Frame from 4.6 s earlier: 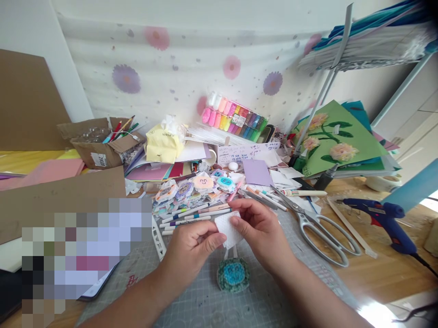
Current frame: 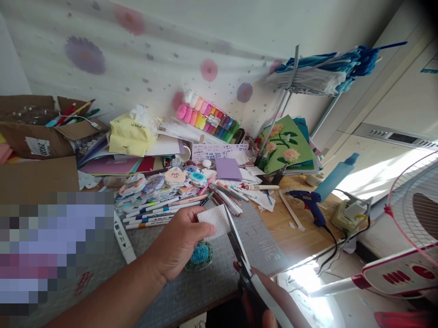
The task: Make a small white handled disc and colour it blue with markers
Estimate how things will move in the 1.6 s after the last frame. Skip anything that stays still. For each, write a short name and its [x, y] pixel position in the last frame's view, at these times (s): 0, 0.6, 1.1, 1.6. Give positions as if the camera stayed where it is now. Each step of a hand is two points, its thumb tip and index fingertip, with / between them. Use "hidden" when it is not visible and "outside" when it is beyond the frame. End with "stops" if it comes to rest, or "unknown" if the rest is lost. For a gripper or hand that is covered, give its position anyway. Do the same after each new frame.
small folded white paper towel: [214, 221] [214, 221] [207, 210] [197, 200]
large silver scissors: hidden hidden [252, 258] [238, 243]
left hand: [221, 226]/[220, 214] [222, 225]/[221, 212] [212, 213]/[216, 199] [202, 203]/[207, 192]

